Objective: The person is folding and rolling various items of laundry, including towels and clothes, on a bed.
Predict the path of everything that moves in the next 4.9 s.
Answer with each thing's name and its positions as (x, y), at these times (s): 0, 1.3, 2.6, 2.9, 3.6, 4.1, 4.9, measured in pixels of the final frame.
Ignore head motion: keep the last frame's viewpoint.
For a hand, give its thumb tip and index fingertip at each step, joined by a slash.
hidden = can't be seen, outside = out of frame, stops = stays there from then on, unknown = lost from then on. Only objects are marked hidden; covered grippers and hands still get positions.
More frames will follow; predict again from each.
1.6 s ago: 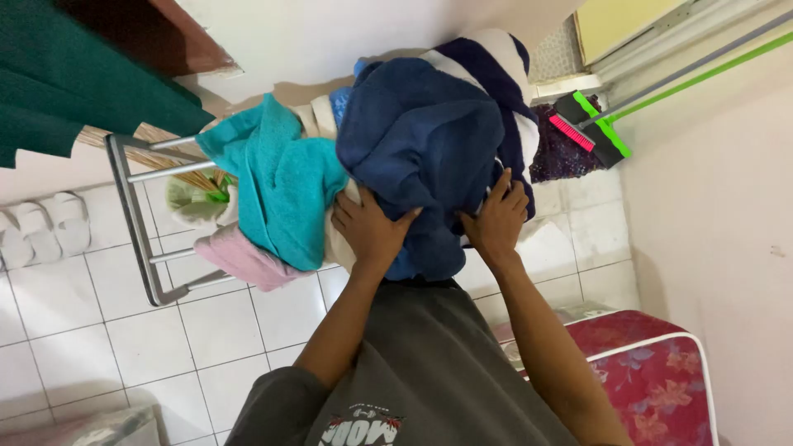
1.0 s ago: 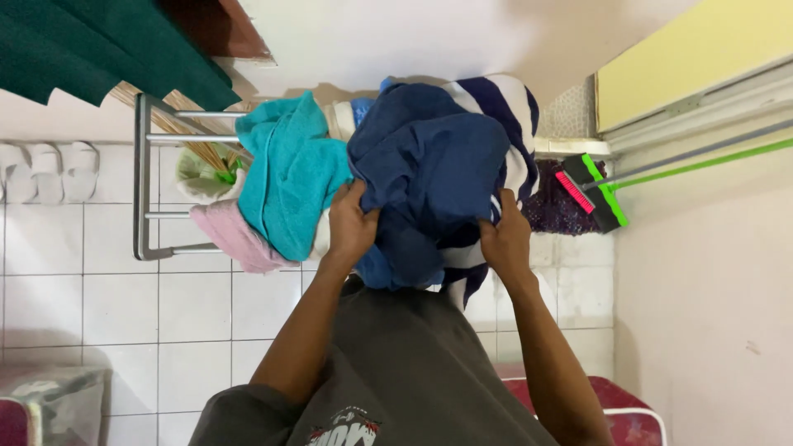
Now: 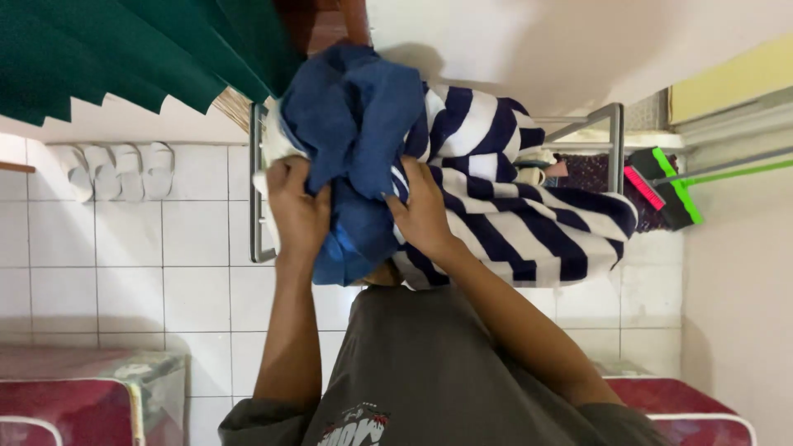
dark blue towel: (353, 130) (379, 148) (402, 121) (411, 108) (483, 158) (507, 204) (490, 205)
navy and white striped towel: (508, 198) (478, 180) (486, 168) (490, 153) (385, 284) stops
bright blue towel: (341, 254) (348, 275) (352, 224) (349, 220) (374, 164) (395, 187) (360, 359)
cream towel: (275, 142) (342, 152) stops
tan cloth: (382, 273) hidden hidden hidden (414, 166) (430, 218) (315, 242)
left hand: (324, 187)/(313, 165) (378, 188)/(333, 154) (411, 173)/(383, 142) (388, 157)/(360, 135) (483, 249)/(481, 224) (426, 226)/(425, 207) (437, 39)/(437, 29)
right hand: (387, 192)/(398, 156) (437, 269)/(445, 277) (472, 128)/(492, 99) (488, 170)/(508, 141) (535, 153)/(527, 132) (557, 248)/(575, 227) (627, 331)/(649, 332)

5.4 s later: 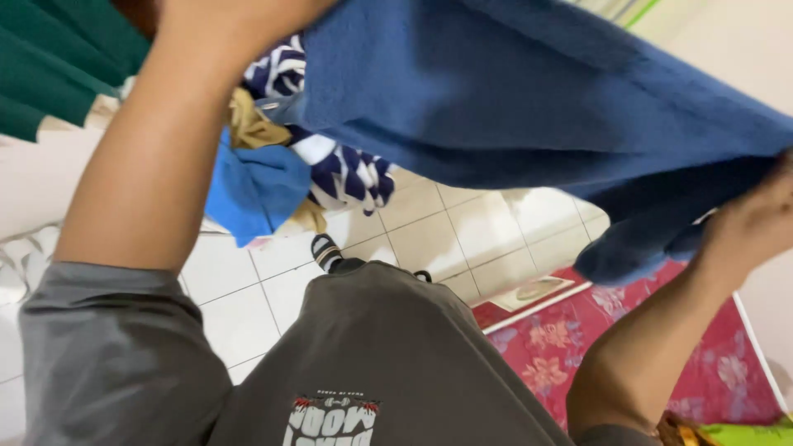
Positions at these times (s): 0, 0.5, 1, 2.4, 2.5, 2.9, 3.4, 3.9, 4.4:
dark blue towel: (520, 105) (580, 162) (498, 178) (617, 209) (622, 207) (589, 240) (629, 227) (596, 228) (603, 237)
right hand: (790, 180)/(787, 158) (741, 230)/(760, 218) (658, 283)/(665, 290) (671, 284)/(667, 281) (675, 284)/(670, 282) (718, 272)/(709, 272) (629, 251)/(630, 234) (615, 241)/(609, 246) (596, 268)/(607, 260)

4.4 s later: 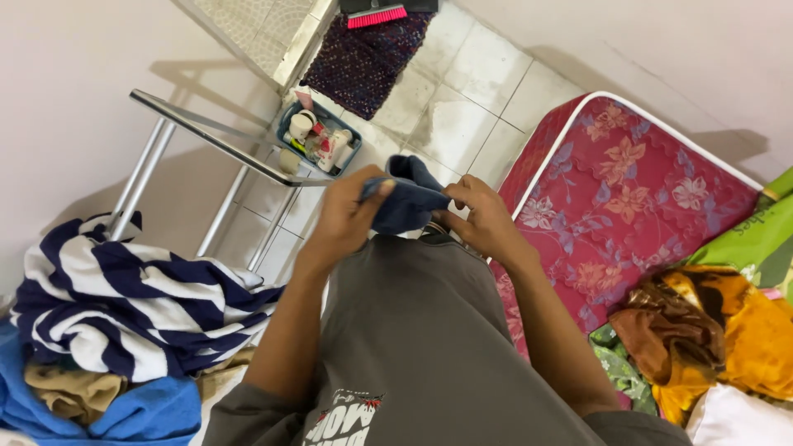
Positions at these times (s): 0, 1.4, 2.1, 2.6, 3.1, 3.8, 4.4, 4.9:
dark blue towel: (406, 198) (417, 167) (620, 213) outside outside (679, 253) (707, 220) (722, 223)
left hand: (391, 182)/(390, 190) (275, 119)/(285, 136) (492, 110)/(476, 136) outside (716, 223)/(703, 216) (622, 243)/(613, 236) (669, 170)/(673, 157) (675, 178)/(669, 168)
right hand: (437, 215)/(441, 200) (565, 181)/(565, 169) (781, 286)/(772, 280) outside outside/(788, 366) (652, 365)/(650, 362) (706, 226)/(731, 215) (718, 156)/(733, 150)

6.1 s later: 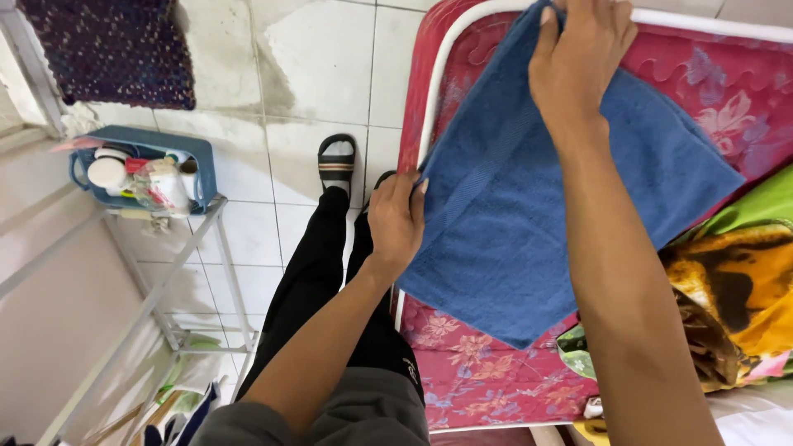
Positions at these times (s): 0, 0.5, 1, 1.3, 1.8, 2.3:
dark blue towel: (551, 186) (545, 179) (541, 183) (562, 182) (543, 184) (522, 169)
left hand: (423, 183)/(418, 178) (435, 194)/(434, 186) (393, 190)/(389, 190) (395, 197)/(395, 188) (394, 207)/(376, 204) (617, 253)/(629, 241)
right hand: (550, 24)/(556, 8) (497, 78)/(488, 57) (479, 91)/(467, 50) (445, 125)/(439, 80) (573, 230)/(626, 229) (604, 294)/(626, 297)

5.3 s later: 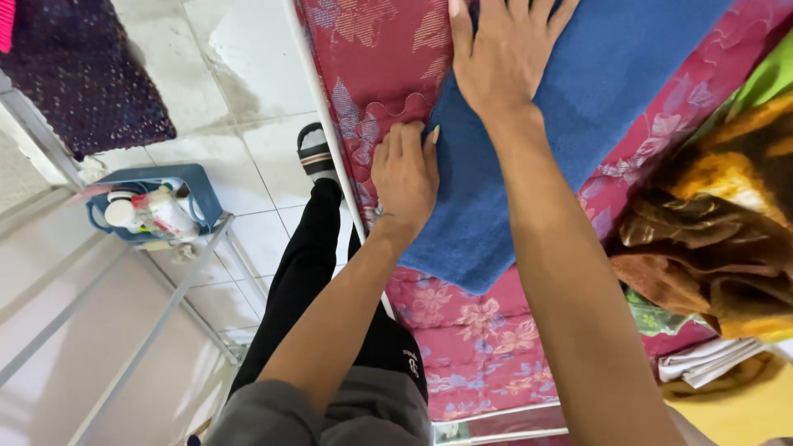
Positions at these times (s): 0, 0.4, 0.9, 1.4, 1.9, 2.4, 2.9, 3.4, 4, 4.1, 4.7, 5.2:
dark blue towel: (545, 124) (527, 144) (511, 159) (511, 159) (511, 159) (507, 184) (500, 202) (491, 204) (495, 207) (495, 207) (492, 206) (502, 203)
left hand: (433, 135)/(424, 126) (495, 149)/(512, 96) unknown
right hand: (457, 7)/outside (570, 80)/(619, 32) unknown

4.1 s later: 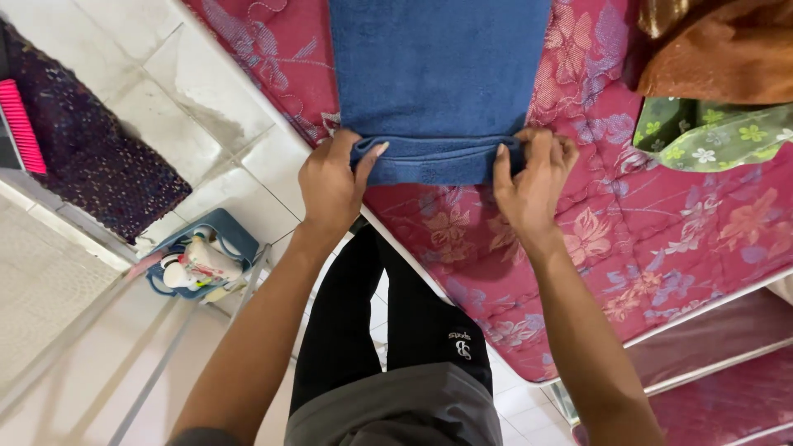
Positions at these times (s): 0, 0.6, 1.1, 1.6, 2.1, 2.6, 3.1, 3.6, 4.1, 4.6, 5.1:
dark blue towel: (440, 99) (433, 99) (439, 90) (434, 90) (434, 79) (426, 74) (433, 69) (427, 59) (421, 49) (432, 38) (436, 25)
left hand: (383, 149)/(362, 145) (373, 187)/(376, 158) (372, 131)/(356, 119) (400, 161)/(386, 127) (396, 114)/(374, 122) (411, 139)/(390, 104) (425, 124)/(405, 88) (420, 127)/(389, 65) (420, 110)/(385, 57) (428, 73)/(404, 41) (432, 45)/(409, 5)
right hand: (501, 149)/(518, 138) (476, 183)/(482, 157) (498, 133)/(511, 118) (471, 160)/(472, 131) (465, 134)/(461, 125) (430, 136)/(444, 107) (429, 127)/(453, 74) (430, 134)/(458, 89) (429, 115)/(452, 48) (439, 92)/(478, 24) (433, 99)/(477, 36)

